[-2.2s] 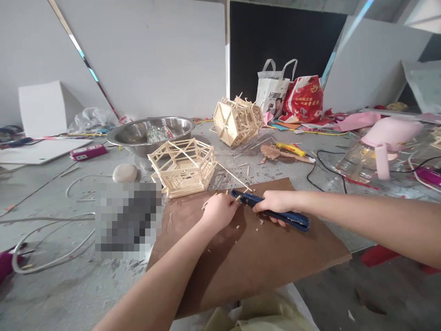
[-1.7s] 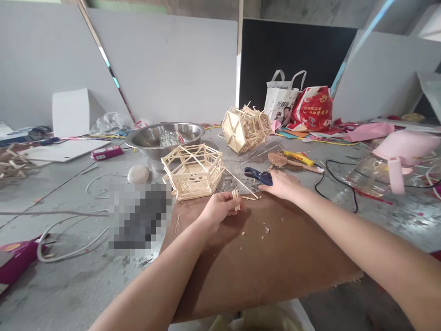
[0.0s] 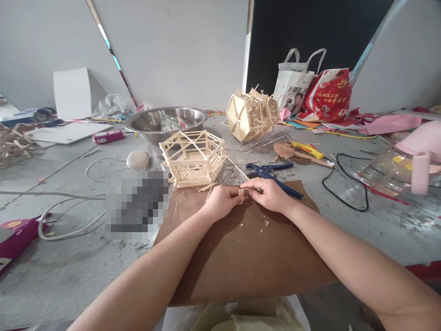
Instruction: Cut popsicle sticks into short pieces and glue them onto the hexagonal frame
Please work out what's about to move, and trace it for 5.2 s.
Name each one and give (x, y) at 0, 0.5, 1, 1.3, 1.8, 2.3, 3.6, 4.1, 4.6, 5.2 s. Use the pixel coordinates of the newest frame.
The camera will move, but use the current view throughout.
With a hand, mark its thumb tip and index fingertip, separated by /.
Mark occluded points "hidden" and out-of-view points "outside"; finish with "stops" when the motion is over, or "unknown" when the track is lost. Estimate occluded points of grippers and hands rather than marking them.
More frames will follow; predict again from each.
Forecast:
long wooden sticks: (237, 167) (237, 167) (237, 167) (237, 167) (237, 167) (237, 167) (230, 164) (247, 163) (231, 159) (224, 152)
bunch of short wooden sticks: (241, 195) (217, 193) (207, 191) stops
short wooden stick: hidden (233, 188) (233, 188) (233, 188) (233, 188) hidden (243, 200) (240, 194) (236, 188) hidden
left hand: (244, 198)/(244, 204) (217, 187)/(211, 196) (208, 195)/(206, 199) (210, 194)/(207, 199) (227, 193)/(225, 199) (224, 204)/(226, 207) (244, 201)/(240, 211) (243, 197)/(238, 209) (239, 188)/(234, 201) (235, 184)/(230, 198)
right hand: (251, 192)/(240, 189) (251, 190)/(244, 189) (253, 188)/(249, 188) (248, 189)/(248, 191) (248, 188)/(247, 188) (235, 186)/(232, 185) (237, 175)/(236, 171) (246, 164)/(243, 162) (243, 189)/(244, 192) (245, 220)/(238, 197)

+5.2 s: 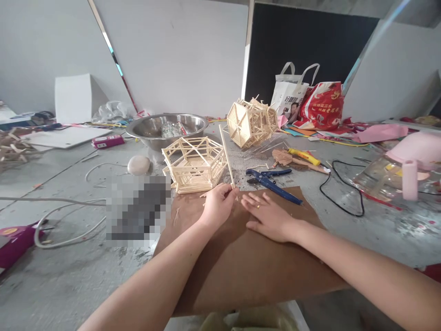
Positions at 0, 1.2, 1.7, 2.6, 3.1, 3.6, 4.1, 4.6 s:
blue ratchet cutter: (268, 180) (268, 180) (268, 180) (271, 174) (273, 151) (272, 155) (269, 162) (278, 163)
long wooden sticks: (227, 158) (246, 172) (253, 172) (248, 173) (244, 167) (223, 152) (225, 154) (246, 163)
short wooden stick: hidden (243, 206) (243, 206) (244, 206) (241, 200) (236, 191) (235, 192) (244, 202)
left hand: (237, 189)/(232, 203) (248, 205)/(243, 215) (248, 208)/(243, 217) (249, 206)/(244, 214) (244, 201)/(243, 207) (239, 189)/(239, 193) (240, 191)/(240, 197) (245, 199)/(244, 208)
right hand: (247, 226)/(240, 202) (245, 191)/(241, 190) (244, 203)/(242, 206) (277, 178)/(275, 173) (280, 161)/(279, 159) (278, 163)/(276, 169) (268, 173)/(266, 168) (267, 178)/(259, 173)

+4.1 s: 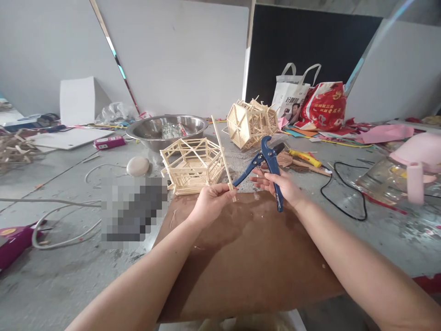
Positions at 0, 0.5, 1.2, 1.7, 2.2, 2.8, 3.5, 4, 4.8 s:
blue ratchet cutter: (267, 164) (275, 165) (246, 188) (244, 190) (247, 191) (262, 211) (262, 213) (261, 213) (263, 181)
long wooden sticks: (223, 155) (244, 165) (246, 156) (251, 159) (244, 158) (249, 181) (249, 182) (249, 181) (239, 162)
short wooden stick: (233, 194) (242, 204) hidden hidden hidden hidden hidden hidden (234, 195)
left hand: (238, 193)/(238, 199) (243, 201)/(242, 211) (225, 191)/(225, 198) (226, 193)/(228, 197) (228, 192)/(230, 196) (236, 203)/(234, 209) (235, 203)/(233, 209) (234, 203)/(233, 209) (236, 196)/(234, 206)
right hand: (267, 175)/(265, 170) (265, 180)/(257, 174) (256, 201)/(250, 183) (254, 202)/(249, 184) (246, 199)/(256, 195) (251, 193)/(259, 211) (251, 195)/(258, 209) (251, 195)/(258, 209) (263, 183)/(273, 177)

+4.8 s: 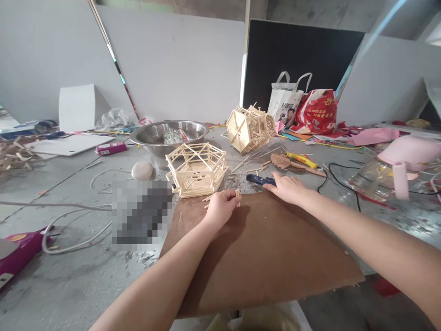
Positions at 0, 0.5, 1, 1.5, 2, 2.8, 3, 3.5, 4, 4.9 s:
blue ratchet cutter: (265, 181) (280, 175) (280, 175) (280, 175) (280, 175) (280, 175) (280, 175) (280, 175) (280, 175) (276, 174)
long wooden sticks: (240, 165) (240, 165) (248, 168) (257, 172) (249, 183) (244, 186) (243, 186) (240, 186) (239, 187) (240, 183)
short wooden stick: (238, 196) (237, 196) (238, 198) (228, 194) (237, 195) (240, 201) (240, 202) (239, 203) (239, 203) (240, 199)
left hand: (240, 197)/(238, 206) (237, 201)/(237, 206) (236, 202)/(239, 206) (224, 199)/(222, 205) (239, 198)/(238, 205) (245, 203)/(246, 205) (245, 204)/(245, 206) (245, 204)/(244, 208) (245, 203)/(243, 210) (242, 201)/(242, 207)
right hand: (265, 184)/(273, 178) (253, 172)/(249, 171) (241, 171)/(239, 173) (262, 164)/(259, 165) (249, 182)/(248, 185) (244, 189)/(241, 189) (242, 190)/(240, 189) (241, 189)/(237, 188) (241, 189)/(236, 189) (281, 184)/(284, 183)

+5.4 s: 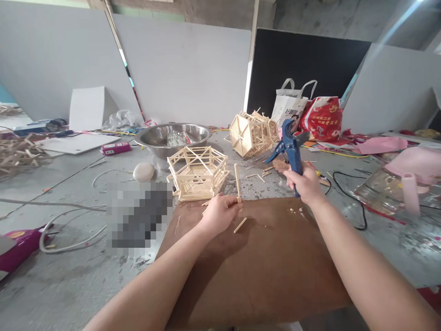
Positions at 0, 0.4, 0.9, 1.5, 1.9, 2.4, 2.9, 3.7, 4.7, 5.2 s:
blue ratchet cutter: (291, 150) (267, 172) (259, 182) (251, 189) (247, 195) (247, 196) (256, 203) (268, 220) (258, 212) (257, 211)
long wooden sticks: (238, 184) (236, 184) (243, 189) (232, 171) (236, 173) (237, 171) (242, 178) (249, 196) stops
short wooden stick: (240, 201) (243, 205) (248, 210) hidden hidden hidden hidden hidden hidden hidden
left hand: (241, 204)/(244, 209) (247, 206)/(248, 211) (254, 212)/(255, 218) (226, 194)/(226, 203) (225, 199)/(227, 204) (228, 196)/(228, 203) (233, 198)/(230, 208) (239, 210)/(236, 215) stops
right hand: (285, 172)/(289, 173) (272, 192)/(270, 191) (257, 211)/(246, 199) (263, 202)/(259, 183) (259, 208)/(254, 188) (260, 209)/(255, 194) (260, 216)/(263, 217) (260, 207)/(269, 224) (259, 202)/(268, 218) (260, 203)/(267, 216)

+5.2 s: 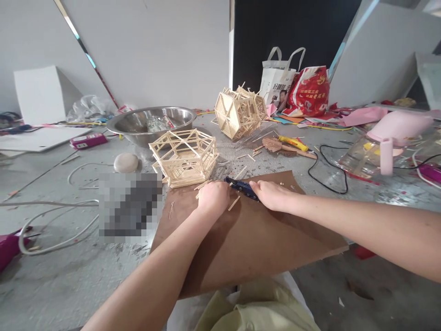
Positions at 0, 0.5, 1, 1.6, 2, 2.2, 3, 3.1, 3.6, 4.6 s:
blue ratchet cutter: (247, 189) (247, 189) (256, 194) (246, 188) (250, 172) (254, 171) (249, 169) stops
short wooden stick: hidden hidden hidden hidden (224, 183) (226, 185) (225, 183) (225, 184) (223, 188) (231, 188)
left hand: (227, 189)/(226, 195) (228, 188)/(226, 195) (227, 188)/(225, 194) (227, 188)/(225, 194) (228, 183)/(227, 190) (229, 185)/(227, 191) (225, 188)/(223, 195) (224, 189)/(222, 197) (220, 191)/(221, 196) (237, 188)/(236, 192)
right hand: (250, 181)/(257, 193) (250, 181)/(256, 193) (248, 181)/(258, 202) (248, 180)/(260, 203) (255, 173)/(265, 177) (254, 175)/(263, 170) (257, 165)/(259, 167) (254, 158)/(256, 160) (242, 157)/(246, 153) (237, 186)/(239, 187)

